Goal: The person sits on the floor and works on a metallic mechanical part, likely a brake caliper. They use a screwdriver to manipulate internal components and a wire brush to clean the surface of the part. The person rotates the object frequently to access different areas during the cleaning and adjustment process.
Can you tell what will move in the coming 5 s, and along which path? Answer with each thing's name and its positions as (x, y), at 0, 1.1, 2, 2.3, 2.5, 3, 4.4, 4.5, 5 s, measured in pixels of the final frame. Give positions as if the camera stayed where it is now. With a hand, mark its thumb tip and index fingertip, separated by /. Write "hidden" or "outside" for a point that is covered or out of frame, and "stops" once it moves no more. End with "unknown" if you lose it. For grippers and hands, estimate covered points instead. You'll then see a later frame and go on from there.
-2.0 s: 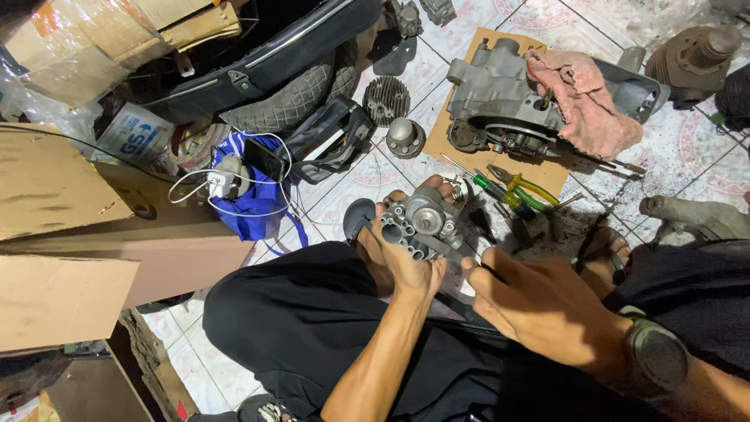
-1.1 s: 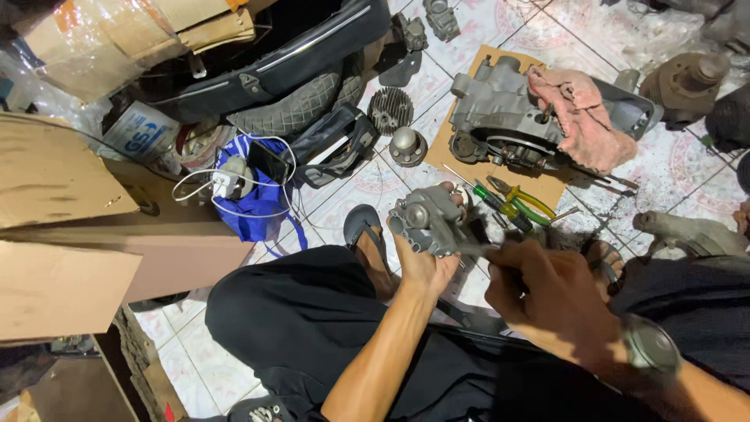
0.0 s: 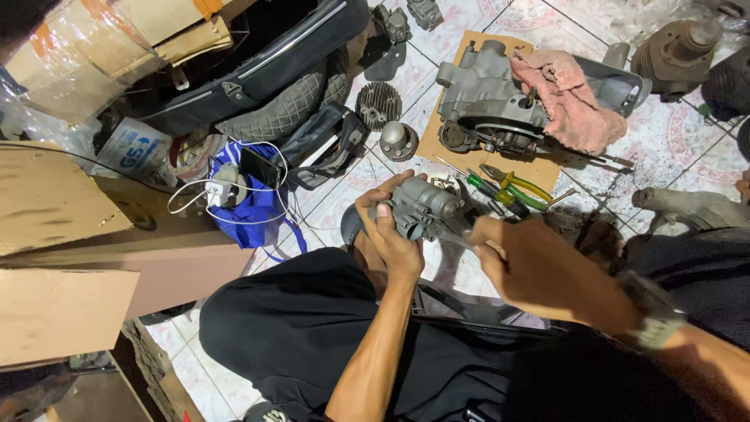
grey metal carburetor body: (422, 207) (400, 220) (415, 219) (415, 220) (416, 219) (413, 213) (403, 195) (405, 198) (411, 194)
small wire brush: (475, 244) (509, 266) (492, 266) (490, 263) (489, 258) (466, 232) (465, 227) (468, 220) (478, 210)
left hand: (384, 208)/(386, 203) (369, 204)/(386, 199) (375, 208)/(424, 182) (375, 210)/(423, 183) (377, 208)/(422, 183) (383, 205)/(412, 178) (377, 204)/(388, 184) (376, 204)/(380, 183) (366, 194)/(387, 175)
right hand: (482, 251)/(473, 250) (522, 267)/(527, 280) (509, 279)/(512, 279) (513, 275)/(515, 280) (508, 276)/(520, 275) (477, 262)/(485, 264) (471, 250)/(471, 263) (481, 244)/(482, 248) (491, 233)/(492, 209)

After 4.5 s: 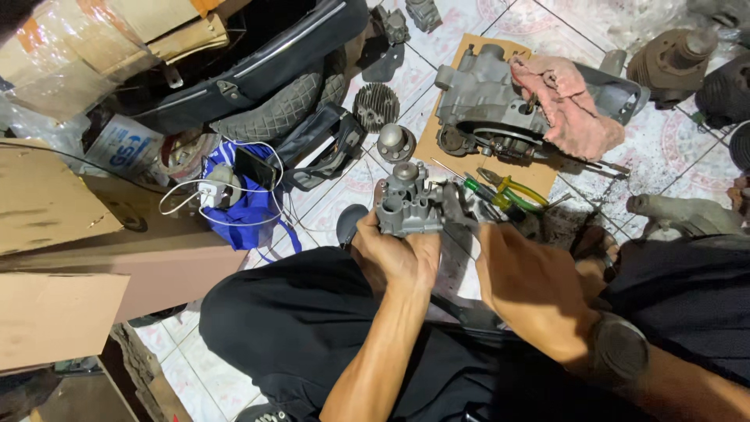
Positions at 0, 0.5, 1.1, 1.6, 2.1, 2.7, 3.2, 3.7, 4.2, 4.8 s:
grey metal carburetor body: (408, 202) (414, 198) (430, 210) (434, 214) (428, 209) (425, 207) (424, 199) (430, 204) stops
small wire brush: (473, 226) (483, 215) (483, 221) (496, 219) (478, 228) (505, 221) (511, 206) (502, 214) (509, 207) (518, 196)
left hand: (378, 207)/(382, 186) (369, 196)/(390, 178) (385, 191)/(418, 187) (386, 192)/(432, 183) (376, 195)/(425, 179) (379, 195)/(420, 177) (384, 194)/(424, 177) (391, 195)/(435, 182) (392, 195)/(433, 180) (386, 196)/(435, 181)
right hand: (486, 250)/(488, 254) (496, 239)/(497, 214) (493, 228)/(502, 234) (510, 231)/(510, 228) (492, 237)/(505, 242) (522, 235)/(527, 239) (529, 215)/(524, 216) (517, 219)/(526, 228) (528, 214)/(525, 212) (527, 214)/(510, 189)

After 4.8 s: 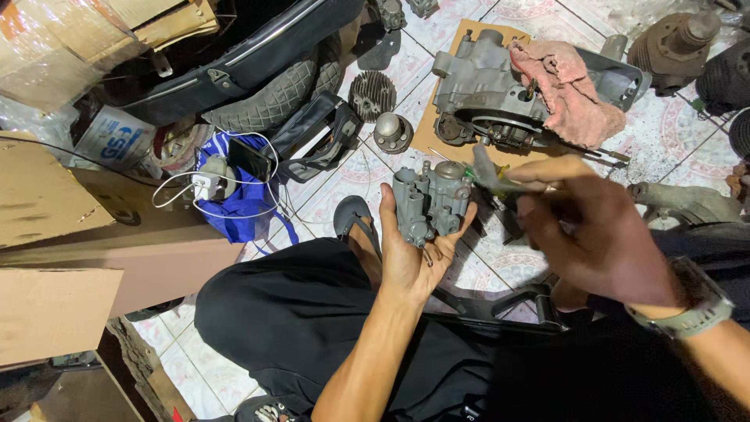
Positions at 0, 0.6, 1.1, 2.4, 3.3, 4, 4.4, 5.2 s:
grey metal carburetor body: (430, 202) (423, 197) (416, 192) (422, 193) (422, 197) (417, 190) (423, 186) (406, 203)
small wire brush: (516, 188) (475, 220) (483, 236) (475, 236) (467, 258) (457, 241) (459, 228) (469, 225)
left hand: (381, 190)/(432, 173) (386, 187)/(428, 172) (382, 181)/(417, 173) (385, 184)/(439, 178) (399, 196)/(456, 186) (381, 194)/(426, 163) (390, 194)/(434, 164) (365, 203)/(390, 178)
right hand: (526, 206)/(508, 181) (476, 233)/(485, 229) (484, 250)/(492, 256) (479, 242)/(486, 242) (471, 263)/(473, 267) (462, 255)/(466, 252) (462, 245)/(484, 264) (481, 238)/(472, 219)

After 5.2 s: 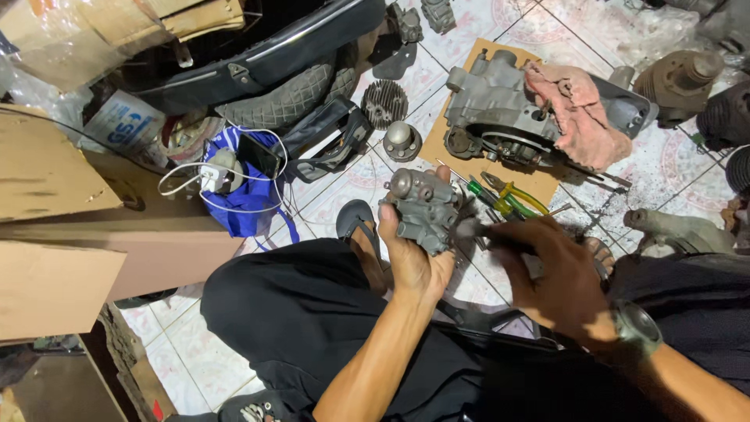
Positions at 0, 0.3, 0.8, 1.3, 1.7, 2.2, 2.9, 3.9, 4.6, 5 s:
grey metal carburetor body: (424, 207) (422, 215) (428, 210) (427, 210) (433, 212) (425, 215) (437, 215) (429, 228) (437, 228) (439, 230)
small wire brush: (486, 233) (482, 243) (485, 240) (493, 243) (480, 286) (493, 274) (506, 222) (491, 235) (507, 230) (504, 232)
left hand: (385, 205)/(410, 183) (387, 208)/(432, 180) (379, 202)/(440, 182) (391, 199)/(450, 189) (399, 203)/(467, 198) (390, 199)/(457, 196) (408, 208)/(455, 201) (404, 208)/(453, 212) (427, 209)/(449, 210) (410, 217)/(444, 207)
right hand: (497, 247)/(491, 228) (488, 246)/(484, 236) (485, 246)/(482, 244) (496, 243)/(491, 233) (475, 287)/(445, 244) (497, 290)/(480, 265) (510, 235)/(513, 220) (499, 252)/(505, 252) (510, 241)/(517, 246) (511, 255)/(512, 243)

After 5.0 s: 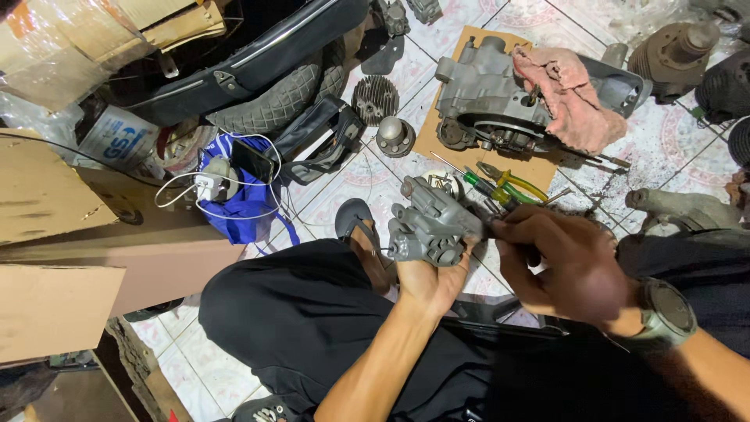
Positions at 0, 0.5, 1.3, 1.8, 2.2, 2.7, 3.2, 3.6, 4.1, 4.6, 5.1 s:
grey metal carburetor body: (430, 224) (433, 225) (451, 240) (441, 232) (439, 231) (435, 226) (433, 230) (385, 213) (360, 213) (377, 208) (392, 218)
small wire brush: (490, 223) (481, 226) (532, 200) (508, 227) (492, 241) (512, 193) (556, 166) (563, 135) (519, 230) (506, 229) (491, 228)
left hand: (400, 212)/(433, 200) (404, 212)/(462, 203) (426, 214)/(448, 224) (406, 218)/(470, 209) (416, 212)/(436, 212) (402, 208)/(442, 205) (415, 213)/(464, 212) (339, 195)/(400, 185) (310, 209)/(360, 189) (330, 197)/(386, 189) (345, 200)/(413, 197)
right hand: (499, 246)/(499, 233) (488, 247)/(487, 244) (532, 212)/(535, 197) (510, 237)/(517, 234) (493, 251)/(497, 256) (516, 210)/(520, 222) (545, 179)/(555, 158) (561, 147)/(556, 135) (505, 210)/(508, 207) (481, 203)/(489, 196) (495, 180)/(484, 163)

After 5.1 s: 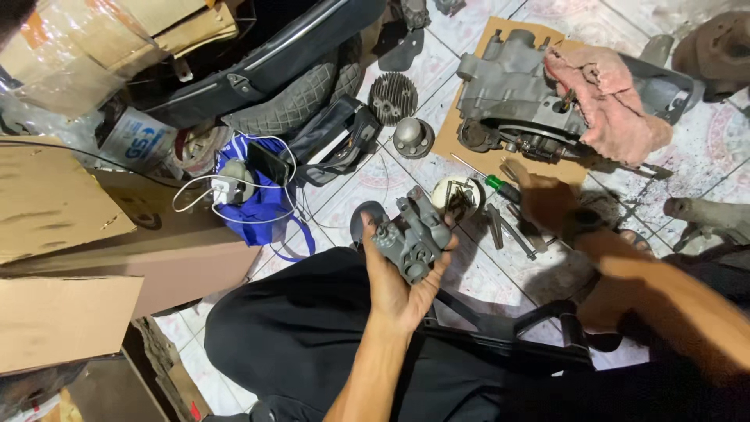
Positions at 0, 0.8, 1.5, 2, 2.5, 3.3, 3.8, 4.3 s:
grey metal carburetor body: (411, 236) (418, 247) (440, 259) (442, 263) (442, 262) (442, 264) (442, 263) (457, 272)
yellow and black screwdriver: hidden (667, 281) (581, 359) (576, 360) (571, 366) (586, 371) (585, 373) (680, 275)
left hand: (362, 217)/(435, 213) (369, 230)/(440, 221) (381, 251)/(480, 233) (389, 253)/(478, 239) (390, 251)/(472, 242) (387, 250)/(486, 239) (391, 252)/(482, 237) (407, 249)/(483, 238)
right hand: (522, 186)/(510, 167) (581, 257)/(550, 245) (497, 305)/(491, 290) (496, 308)/(490, 288) (492, 308)/(486, 292) (493, 311)/(493, 299) (490, 315)/(493, 297) (552, 266)/(541, 255)

